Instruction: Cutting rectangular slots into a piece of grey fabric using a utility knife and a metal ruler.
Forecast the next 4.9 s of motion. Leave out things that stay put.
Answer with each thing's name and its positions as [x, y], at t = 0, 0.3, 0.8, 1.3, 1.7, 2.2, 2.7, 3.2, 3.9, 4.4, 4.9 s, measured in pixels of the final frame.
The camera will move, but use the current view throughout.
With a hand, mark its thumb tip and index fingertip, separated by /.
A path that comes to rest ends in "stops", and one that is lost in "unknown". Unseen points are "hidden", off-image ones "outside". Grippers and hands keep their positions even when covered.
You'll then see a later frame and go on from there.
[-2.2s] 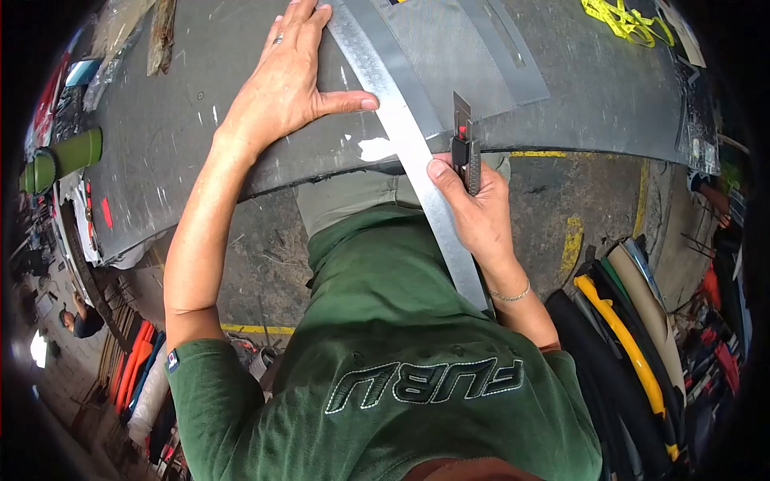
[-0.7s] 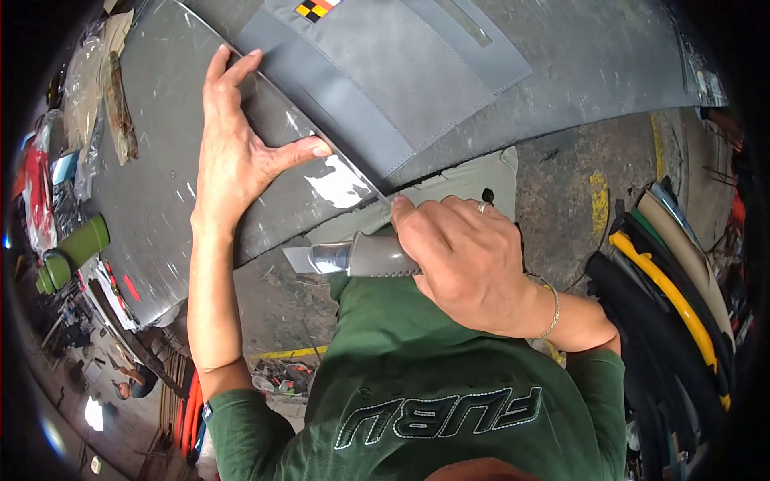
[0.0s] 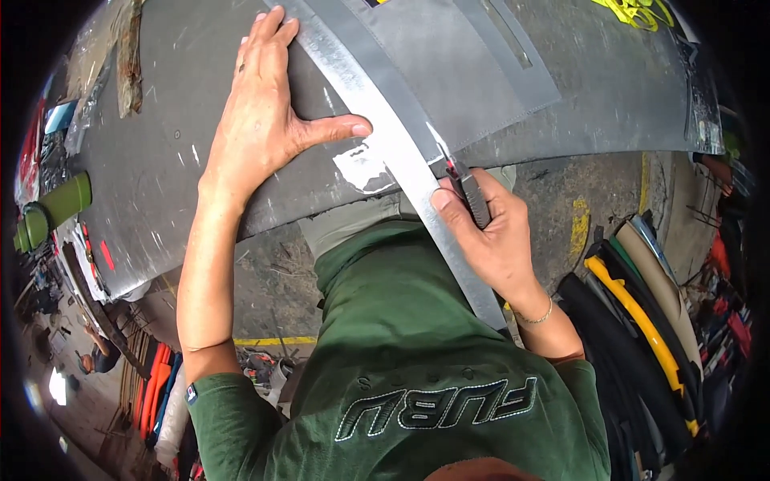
long metal ruler: [390, 139] [390, 138] [389, 136] [386, 136] [382, 142] [387, 139] [386, 138] [379, 125] [384, 123] [385, 137] [389, 144]
black and red utility knife: [466, 190] [472, 183] [471, 182] [435, 213] [410, 232] [461, 200] [472, 189] [481, 190] [479, 194] [476, 187] [475, 186]
left hand: [361, 129]/[302, 16] [361, 127]/[303, 16] [360, 125]/[300, 15] [363, 130]/[295, 11] [366, 139]/[314, 19] [364, 136]/[314, 38] [357, 131]/[296, 33] [361, 123]/[295, 38] [368, 122]/[304, 36] [361, 120]/[303, 34] [361, 147]/[302, 33]
right hand: [438, 196]/[448, 195] [439, 193]/[444, 192] [437, 191]/[443, 187] [434, 214]/[450, 193] [433, 230]/[438, 200] [431, 213]/[450, 195] [438, 195]/[441, 195] [446, 194]/[449, 191] [445, 195]/[449, 193] [436, 199]/[442, 194] [436, 198]/[441, 195]

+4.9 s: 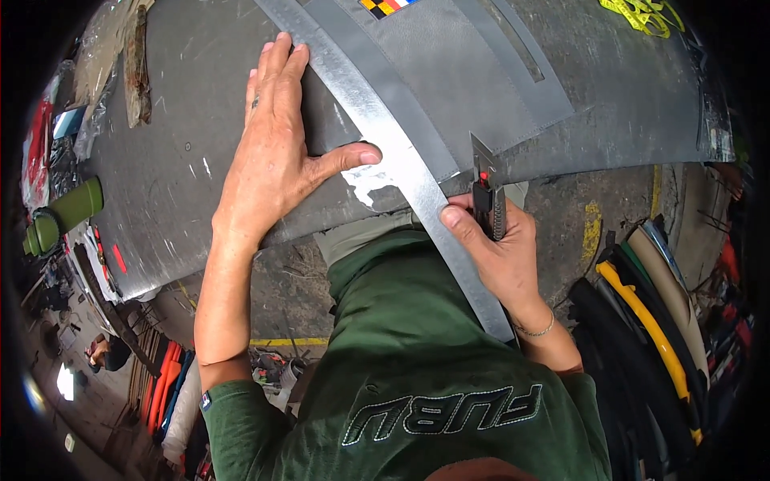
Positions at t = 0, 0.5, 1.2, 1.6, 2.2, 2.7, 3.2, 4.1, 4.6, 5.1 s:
long metal ruler: [401, 159] [403, 160] [404, 160] [406, 160] [403, 158] [403, 147] stops
black and red utility knife: [487, 201] [489, 201] [490, 202] [490, 201] [489, 201] [494, 200] [493, 203] [494, 203] [490, 189] [485, 177]
left hand: [373, 160]/[310, 45] [375, 160]/[312, 45] [375, 160]/[311, 45] [374, 161]/[314, 46] [371, 159]/[309, 44] [383, 145]/[310, 47] [389, 145]/[315, 47] [384, 142]/[315, 46] [384, 131]/[316, 41] [382, 125]/[320, 30]
right hand: [448, 213]/[453, 209] [449, 211]/[454, 209] [450, 212]/[456, 212] [453, 212]/[456, 211] [452, 211]/[455, 209] [457, 209]/[460, 208] [457, 210]/[461, 209] [456, 211]/[460, 209] [453, 201]/[458, 198] [450, 194]/[451, 191]

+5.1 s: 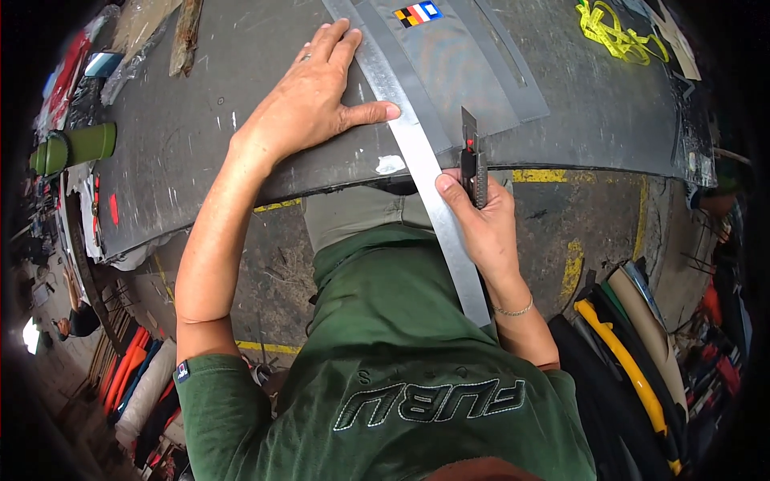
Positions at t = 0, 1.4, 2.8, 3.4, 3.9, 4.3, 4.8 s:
black and red utility knife: [473, 168] [476, 171] [477, 163] [473, 158] [503, 190] [506, 286] [504, 287]
right hand: [441, 178]/[442, 180] [443, 180]/[441, 184] [444, 175]/[441, 179] [442, 169]/[436, 173] [474, 204]/[474, 209] [491, 304]/[501, 296] [495, 309]/[499, 305]

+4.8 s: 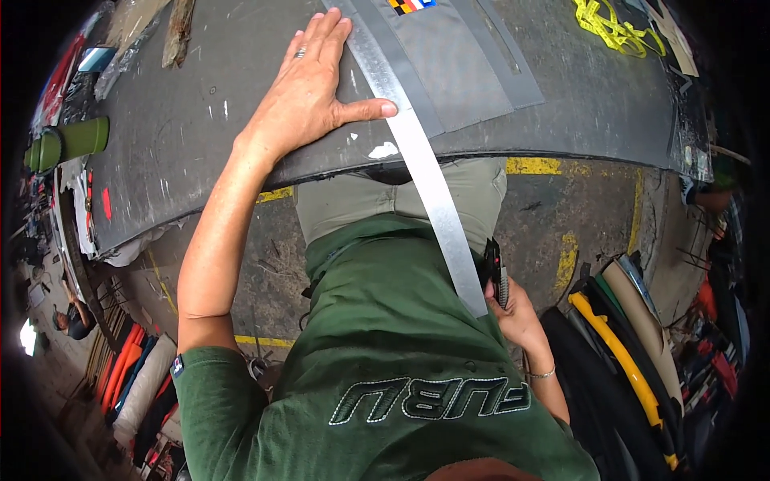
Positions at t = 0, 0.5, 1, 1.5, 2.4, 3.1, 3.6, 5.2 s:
black and red utility knife: [498, 277] [500, 275] [502, 241] [468, 188] [470, 189] [470, 173] [480, 166] [477, 153]
right hand: [489, 299]/[493, 295] [487, 300]/[498, 290] [478, 233]/[489, 246] [437, 181]/[439, 175] [437, 182]/[438, 175] [434, 172]/[432, 165] [447, 162]/[440, 164] [433, 162]/[434, 153]

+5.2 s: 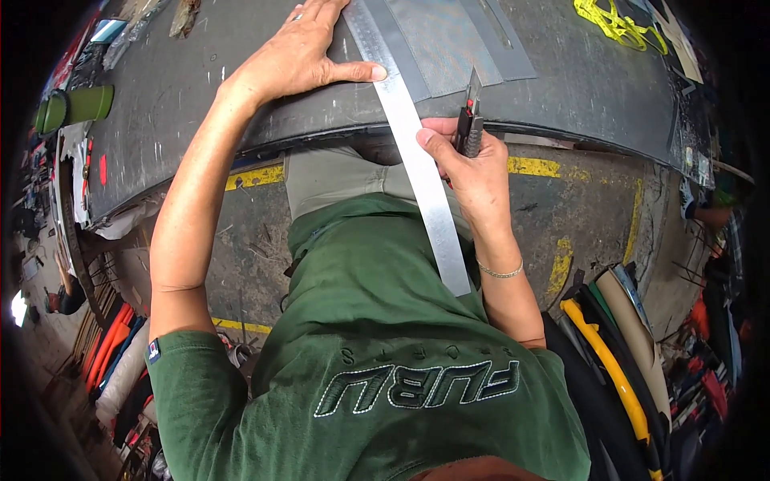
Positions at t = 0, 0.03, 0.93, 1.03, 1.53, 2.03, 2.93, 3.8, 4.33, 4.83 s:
black and red utility knife: [468, 127] [468, 127] [472, 130] [469, 132] [467, 143] [478, 158] outside [529, 98] [455, 118] [458, 118]
right hand: [422, 133]/[424, 125] [422, 133]/[425, 126] [425, 134]/[427, 131] [426, 132]/[428, 133] [425, 148]/[431, 138] [440, 165]/[457, 149] outside [494, 98]/[495, 117] [419, 138]/[417, 124] [418, 141]/[417, 127]

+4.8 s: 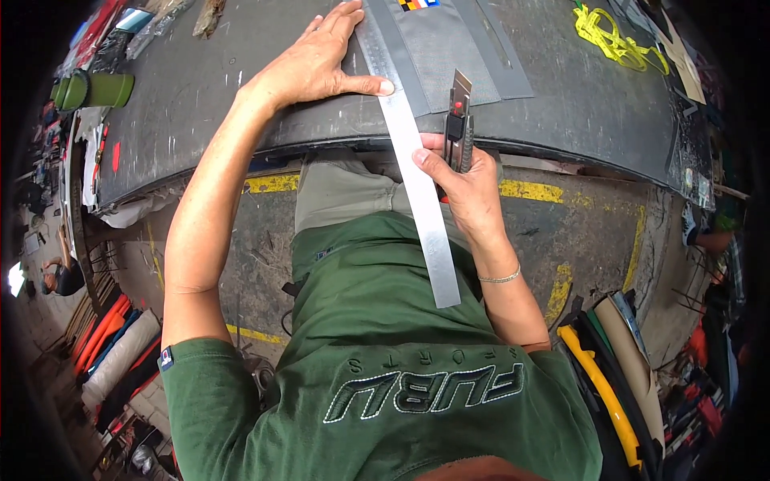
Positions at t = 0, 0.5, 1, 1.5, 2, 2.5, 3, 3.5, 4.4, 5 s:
long metal ruler: [393, 103] [394, 105] [396, 106] [397, 106] [406, 108] [400, 106] [401, 105] [407, 107] [410, 110] [424, 113]
black and red utility knife: [458, 135] [458, 136] [461, 136] [477, 149] [406, 38] [403, 38] [403, 36] [400, 34] [437, 118] [621, 87]
right hand: [419, 155]/[419, 142] [419, 157]/[418, 144] [421, 158]/[419, 146] [442, 164]/[453, 151] [420, 57]/[413, 13] [420, 54]/[408, 16] [419, 54]/[404, 14] [397, 54]/[407, 29] [462, 141]/[445, 89] [621, 89]/[629, 73]

